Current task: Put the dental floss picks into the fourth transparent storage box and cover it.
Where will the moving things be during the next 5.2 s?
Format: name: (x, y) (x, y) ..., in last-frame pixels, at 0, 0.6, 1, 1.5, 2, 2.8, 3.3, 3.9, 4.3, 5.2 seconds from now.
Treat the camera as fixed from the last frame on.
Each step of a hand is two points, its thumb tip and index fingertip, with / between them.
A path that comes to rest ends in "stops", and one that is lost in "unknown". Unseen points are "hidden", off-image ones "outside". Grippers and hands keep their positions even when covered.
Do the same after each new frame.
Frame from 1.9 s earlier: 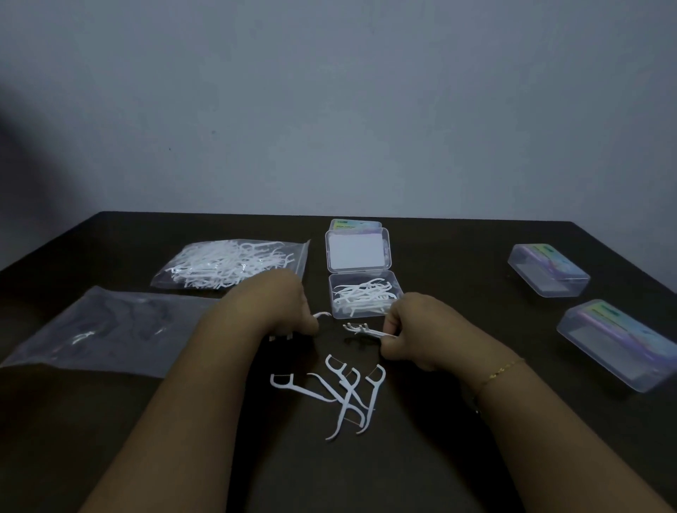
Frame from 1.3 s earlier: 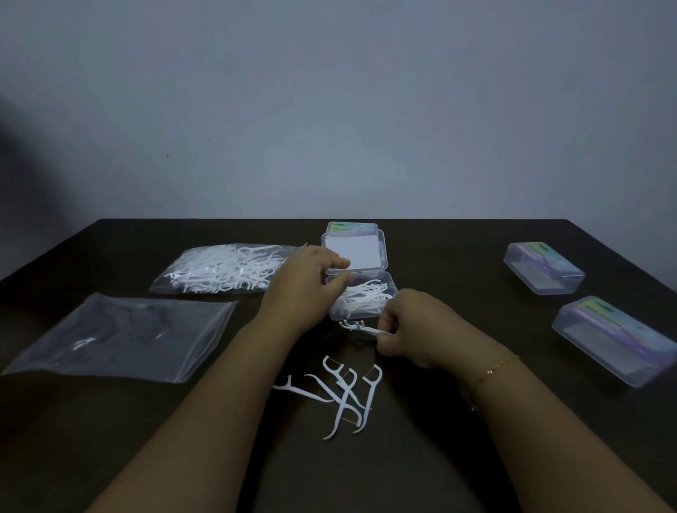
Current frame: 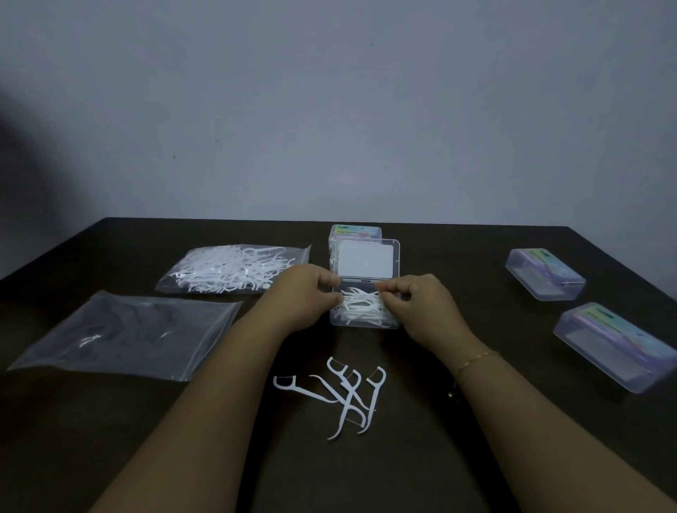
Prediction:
small bunch of white floss picks: (323, 390) (323, 390) (323, 390) (345, 388) (328, 361) (321, 359) (320, 356) (316, 354) (315, 328) (351, 296)
small bunch of white floss picks: (367, 397) (367, 397) (367, 397) (365, 400) (374, 360) (378, 361) (355, 354) (374, 341) (385, 276) hidden
left hand: (342, 295)/(343, 282) (338, 292)/(334, 284) (341, 347)/(338, 334) (342, 382)/(344, 358) (350, 357)/(331, 349) (332, 357)/(326, 354) (329, 354)/(325, 350) (328, 363)/(313, 351) (331, 323)/(327, 322) (357, 287)/(357, 272)
right hand: (381, 290)/(375, 278) (385, 281)/(378, 270) (369, 394)/(335, 371) (361, 400)/(348, 387) (377, 358)/(380, 357) (390, 351)/(389, 357) (351, 357)/(368, 363) (380, 352)/(388, 355) (387, 279)/(383, 278) (394, 268)/(388, 263)

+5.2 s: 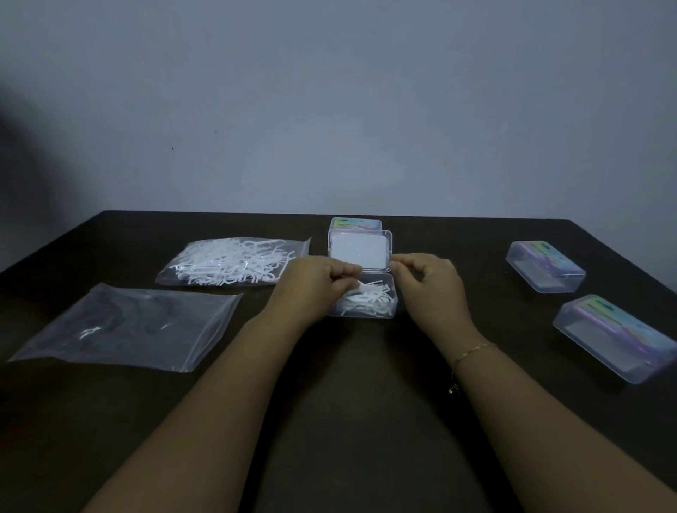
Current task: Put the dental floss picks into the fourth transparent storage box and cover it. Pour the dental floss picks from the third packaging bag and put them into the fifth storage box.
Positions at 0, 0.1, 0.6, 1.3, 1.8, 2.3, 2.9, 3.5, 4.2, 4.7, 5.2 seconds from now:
clear hinged storage box: (362, 283) (362, 283) (363, 283) (383, 279) (387, 276) stops
empty clear zip bag: (132, 327) (132, 327) (132, 327) (132, 327) (132, 327) (115, 333) (99, 304) (126, 267) (138, 264) stops
clear zip bag of floss picks: (234, 261) (234, 261) (234, 261) (234, 261) (234, 261) (234, 261) (234, 264) (248, 266) (237, 307) (218, 324) (190, 330)
left hand: (356, 279)/(357, 265) (355, 275)/(356, 257) (366, 315)/(319, 241) (380, 308)/(349, 239) (353, 290)/(341, 250) (282, 293)/(284, 276) (167, 313)/(176, 311) (159, 290)/(167, 284) (156, 293)/(163, 276) (126, 319)/(113, 300) (254, 319)/(253, 313)
right hand: (394, 261)/(387, 255) (394, 263)/(389, 256) (390, 271)/(400, 250) (405, 271)/(418, 245) (401, 275)/(418, 245) (332, 338)/(326, 311) (258, 300)/(251, 270) (243, 298)/(252, 282) (251, 333)/(245, 334) (281, 316)/(310, 311) (277, 311)/(269, 317)

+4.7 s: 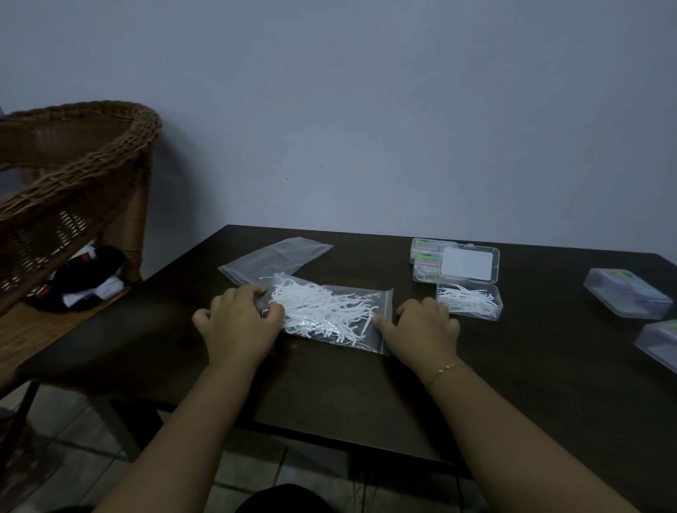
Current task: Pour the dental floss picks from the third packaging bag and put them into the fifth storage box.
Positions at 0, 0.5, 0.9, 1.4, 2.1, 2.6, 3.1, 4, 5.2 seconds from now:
clear zip bag of floss picks: (326, 313) (312, 312) (311, 312) (316, 310) (317, 307) (323, 308) (345, 315) (371, 310) (379, 304)
left hand: (270, 298)/(259, 285) (364, 306)/(360, 303) (369, 301)/(368, 321) (367, 301)/(375, 314) (361, 299)/(361, 311) (339, 289)/(342, 299) (363, 356)/(351, 271) (380, 334)/(371, 278) (367, 328)/(386, 256)
right hand: (378, 310)/(399, 311) (380, 303)/(373, 307) (380, 318)/(376, 307) (382, 311)/(380, 300) (394, 316)/(386, 310) (398, 311)/(382, 293) (405, 317)/(393, 307) (425, 329)/(418, 319) (405, 337)/(409, 326)

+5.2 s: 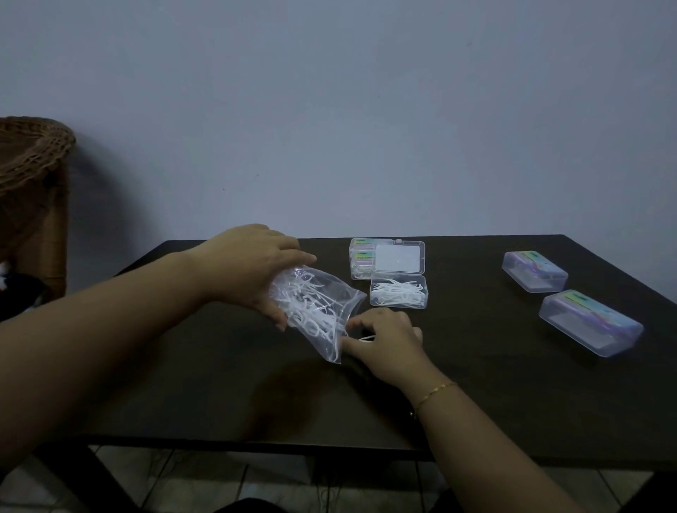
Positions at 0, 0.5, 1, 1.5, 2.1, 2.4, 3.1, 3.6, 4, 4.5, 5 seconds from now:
clear zip bag of floss picks: (309, 305) (312, 301) (319, 302) (319, 300) (318, 298) (318, 297) stops
pile of white floss picks: hidden hidden (362, 341) (363, 342) (363, 336) (362, 335) (362, 339) (360, 341) (360, 342) (364, 347) (366, 357)
left hand: (293, 329)/(313, 257) (294, 325)/(319, 252) (298, 324)/(332, 248) (299, 315)/(323, 264) (293, 325)/(331, 253) (291, 321)/(330, 252) (279, 293)/(343, 231) (304, 280)/(325, 257) (311, 280)/(335, 250) (294, 293)/(329, 240) (300, 289)/(314, 257)
right hand: (336, 333)/(341, 323) (334, 333)/(342, 327) (339, 332)/(344, 327) (348, 326)/(348, 324) (339, 332)/(347, 310) (336, 329)/(346, 310) (354, 321)/(351, 307) (333, 327)/(346, 304) (331, 322)/(342, 319) (341, 315)/(354, 295) (345, 310)/(350, 310)

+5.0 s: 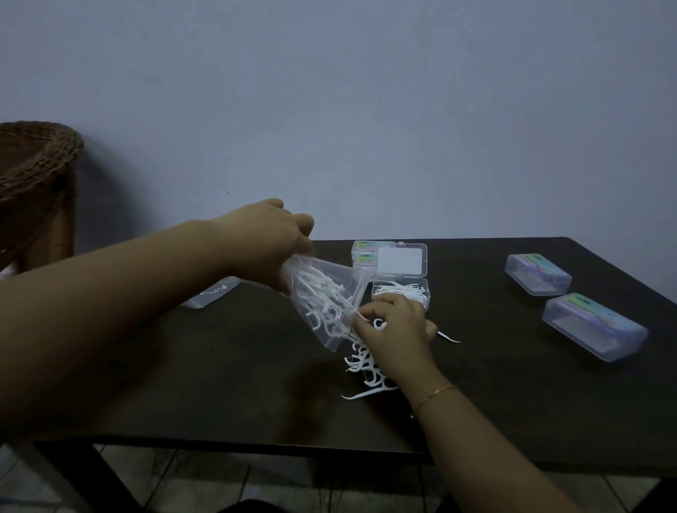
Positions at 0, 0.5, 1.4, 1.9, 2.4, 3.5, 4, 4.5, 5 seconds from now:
clear zip bag of floss picks: (322, 294) (321, 293) (289, 312) (281, 315) (267, 305) stops
pile of white floss picks: (367, 360) (368, 360) (393, 346) stops
few white floss picks: hidden hidden hidden hidden hidden (384, 296) (380, 281) (371, 268) (365, 255)
white floss pick: hidden hidden hidden hidden hidden (422, 329) (422, 327) (432, 306) (446, 292)
left hand: (301, 291)/(316, 259) (298, 292)/(319, 255) (272, 321)/(292, 275) (292, 321)/(322, 258) (386, 332)/(391, 309) (388, 292)/(392, 289) (382, 273)/(384, 279) (371, 261)/(373, 269) (366, 250)/(372, 253)
right hand: (346, 312)/(351, 312) (359, 312)/(358, 308) (374, 305)/(362, 306) (423, 308)/(416, 307) (414, 318)/(439, 326) (412, 326)/(423, 326) (416, 327)/(416, 325) (432, 292)/(426, 288) (453, 272)/(449, 267)

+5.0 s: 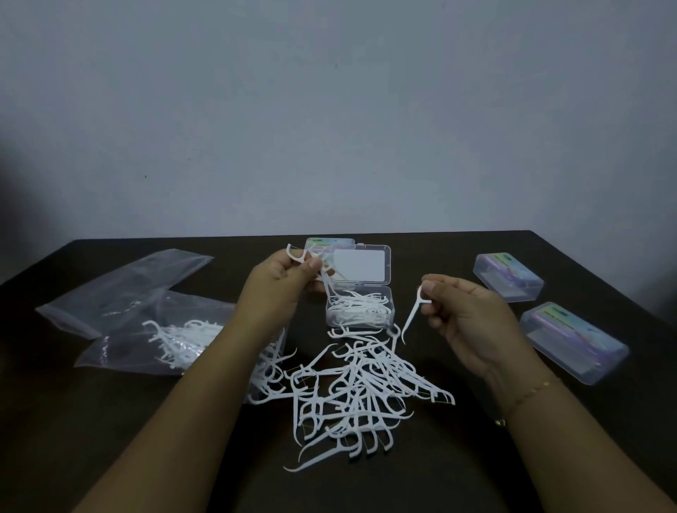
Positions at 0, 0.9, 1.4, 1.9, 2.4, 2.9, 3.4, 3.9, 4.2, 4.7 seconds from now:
few white floss picks: (315, 267) (355, 269) (365, 302) hidden hidden hidden hidden hidden hidden hidden
white floss pick: (414, 311) (380, 296) hidden hidden hidden hidden hidden hidden hidden hidden
white floss pick: hidden hidden hidden hidden hidden hidden hidden (347, 338) (344, 317) (335, 298)
white floss pick: hidden hidden hidden hidden hidden hidden (387, 346) (384, 344) (381, 327) (387, 294)
left hand: (317, 260)/(324, 263) (356, 269)/(356, 263) (368, 290)/(363, 255) (356, 292)/(356, 293) (348, 296)/(355, 276) (346, 303)/(340, 308) (358, 337)/(353, 319) (345, 324)/(357, 313) (343, 319)/(351, 312) (335, 296)/(337, 283)
right hand: (423, 287)/(418, 281) (394, 298)/(390, 293) (391, 305)/(381, 296) (384, 308)/(380, 294) (380, 313)/(375, 288) (374, 356)/(382, 320) (392, 346)/(384, 346) (390, 346)/(380, 348) (389, 329)/(385, 339) (400, 299)/(388, 295)

